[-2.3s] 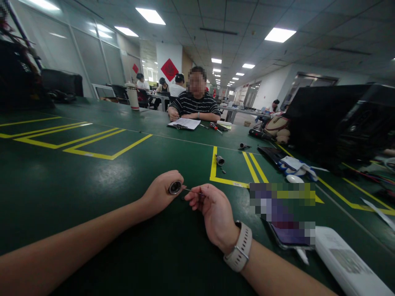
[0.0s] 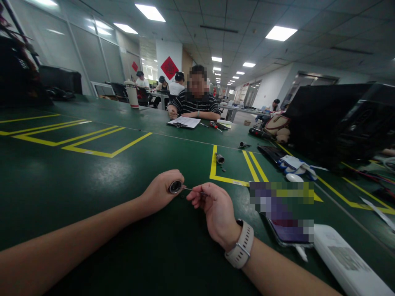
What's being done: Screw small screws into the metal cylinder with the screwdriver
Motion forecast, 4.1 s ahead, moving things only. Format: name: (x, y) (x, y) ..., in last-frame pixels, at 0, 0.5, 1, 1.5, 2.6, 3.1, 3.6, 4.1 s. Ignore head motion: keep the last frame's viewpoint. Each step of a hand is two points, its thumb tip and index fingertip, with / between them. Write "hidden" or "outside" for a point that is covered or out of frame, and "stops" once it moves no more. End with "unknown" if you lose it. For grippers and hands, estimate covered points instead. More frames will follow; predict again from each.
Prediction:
purple-handled screwdriver: (199, 192) (197, 196) (200, 192) (200, 193) (199, 194) (201, 195) (200, 193) (197, 201)
right hand: (203, 187)/(195, 191) (198, 190)/(190, 197) (203, 187)/(196, 189) (204, 188)/(197, 193) (204, 189)/(198, 194) (205, 189)/(198, 195) (204, 188)/(197, 194) (188, 195)/(178, 200)

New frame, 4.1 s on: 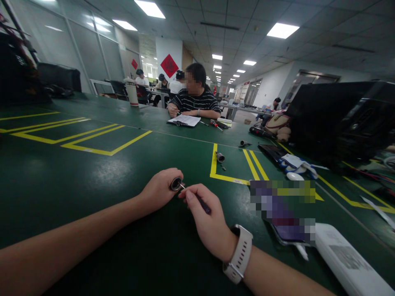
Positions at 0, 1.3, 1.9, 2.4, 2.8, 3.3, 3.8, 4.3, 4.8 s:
purple-handled screwdriver: (197, 199) (199, 190) (198, 190) (198, 193) (199, 190) (201, 193) (197, 187) stops
right hand: (189, 193)/(178, 198) (203, 185)/(197, 190) (202, 185)/(196, 189) (197, 189)/(190, 198) (202, 186)/(196, 191) (195, 187)/(188, 196) (203, 183)/(195, 188) (203, 185)/(194, 191) (205, 186)/(197, 190)

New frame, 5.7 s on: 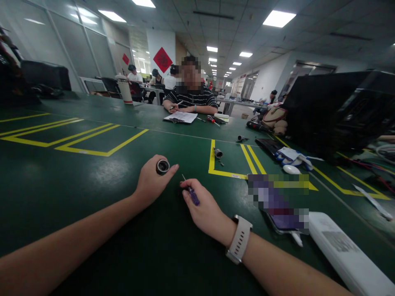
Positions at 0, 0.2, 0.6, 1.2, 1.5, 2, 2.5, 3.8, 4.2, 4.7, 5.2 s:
metal cylinder: (162, 167) (160, 162) (153, 162) (158, 168) (160, 169) (168, 172) (170, 163) (169, 190) (171, 191) (172, 195) (174, 199)
purple-handled screwdriver: (191, 192) (180, 188) (179, 220) (191, 240) (190, 241) (187, 244) (215, 217) (209, 219) (211, 223) (210, 230) (198, 231)
small screw: hidden hidden hidden hidden hidden hidden (191, 224) (191, 224) (183, 246) (177, 223) (175, 201)
left hand: (177, 165)/(168, 167) (170, 158)/(165, 162) (161, 157)/(160, 163) (168, 163)/(167, 169) (171, 164)/(169, 170) (177, 174)/(174, 169) (180, 169)/(179, 161) (177, 200)/(178, 181) (178, 202)/(180, 183) (172, 207)/(180, 183) (175, 210)/(183, 189)
right hand: (184, 192)/(180, 187) (174, 191)/(169, 187) (178, 226)/(166, 222) (192, 255)/(176, 249) (189, 257)/(174, 249) (186, 260)/(172, 255) (206, 226)/(201, 215) (202, 204)/(199, 228) (195, 212)/(195, 238) (201, 217)/(193, 233) (186, 229)/(180, 225)

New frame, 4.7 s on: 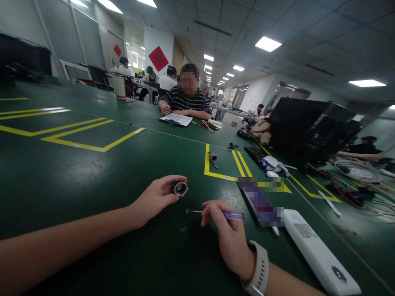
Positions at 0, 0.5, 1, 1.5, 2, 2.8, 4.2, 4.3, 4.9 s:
purple-handled screwdriver: (217, 214) (206, 216) (205, 220) (206, 219) (204, 220) (206, 217) (201, 222) (201, 222) (199, 226)
small screw: (187, 211) (184, 194) hidden hidden hidden hidden hidden hidden hidden
left hand: (181, 198)/(187, 179) (184, 201)/(190, 185) (183, 199)/(189, 187) stops
right hand: (211, 204)/(203, 217) (197, 214)/(191, 212) (196, 217)/(190, 218) (196, 215)/(190, 217) (194, 217)/(188, 218) (197, 215)/(190, 213) (191, 221)/(186, 213) (191, 221)/(185, 214) (189, 226)/(182, 219)

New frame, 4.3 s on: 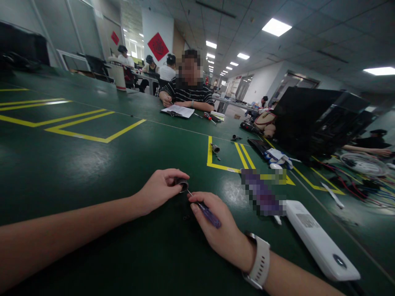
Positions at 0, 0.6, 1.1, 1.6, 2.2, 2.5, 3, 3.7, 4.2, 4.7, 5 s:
purple-handled screwdriver: (204, 210) (202, 213) (204, 211) (204, 212) (201, 216) (218, 204) (217, 203) (216, 213) (209, 208) (209, 209) (207, 211)
small screw: (188, 216) (188, 216) (188, 216) (188, 216) (188, 216) (188, 216) (190, 216) (190, 189) hidden hidden hidden
left hand: (187, 188)/(190, 180) (187, 187)/(191, 179) (187, 187)/(192, 180) (188, 188)/(192, 180) (187, 188)/(192, 180) (187, 186)/(190, 173) (188, 185)/(187, 173) (188, 186)/(190, 174) (189, 188)/(194, 178) (191, 188)/(196, 181) (188, 186)/(195, 182)
right hand: (195, 209)/(188, 202) (193, 213)/(186, 207) (194, 211)/(187, 205) (194, 212)/(188, 206) (193, 215)/(185, 209) (206, 194)/(204, 210) (206, 191)/(205, 212) (204, 204)/(200, 209) (198, 205)/(192, 202) (196, 204)/(190, 199) (194, 208)/(189, 203)

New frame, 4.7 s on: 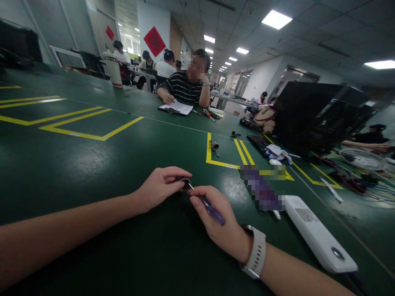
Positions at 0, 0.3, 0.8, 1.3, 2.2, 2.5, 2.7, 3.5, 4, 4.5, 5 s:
metal cylinder: (185, 183) (182, 185) (182, 182) (182, 181) (187, 209) (182, 205) (173, 196) (167, 194) stops
purple-handled screwdriver: (207, 206) (205, 208) (217, 204) (215, 203) (218, 204) (218, 201) (215, 204) (214, 212) (214, 221) (208, 242) (205, 223)
left hand: (189, 185)/(194, 178) (186, 183)/(193, 179) (186, 183)/(191, 175) (183, 180)/(190, 173) (188, 211)/(197, 199) (183, 205)/(192, 192) (175, 196)/(181, 185) (167, 195)/(171, 184) (170, 197)/(172, 185) stops
right hand: (194, 201)/(188, 196) (192, 205)/(187, 200) (202, 193)/(197, 211) (203, 191)/(200, 212) (203, 191)/(203, 212) (207, 188)/(206, 210) (203, 192)/(203, 210) (200, 200)/(201, 222) (195, 210)/(200, 235) (191, 237)/(191, 244) (189, 213)/(193, 235)

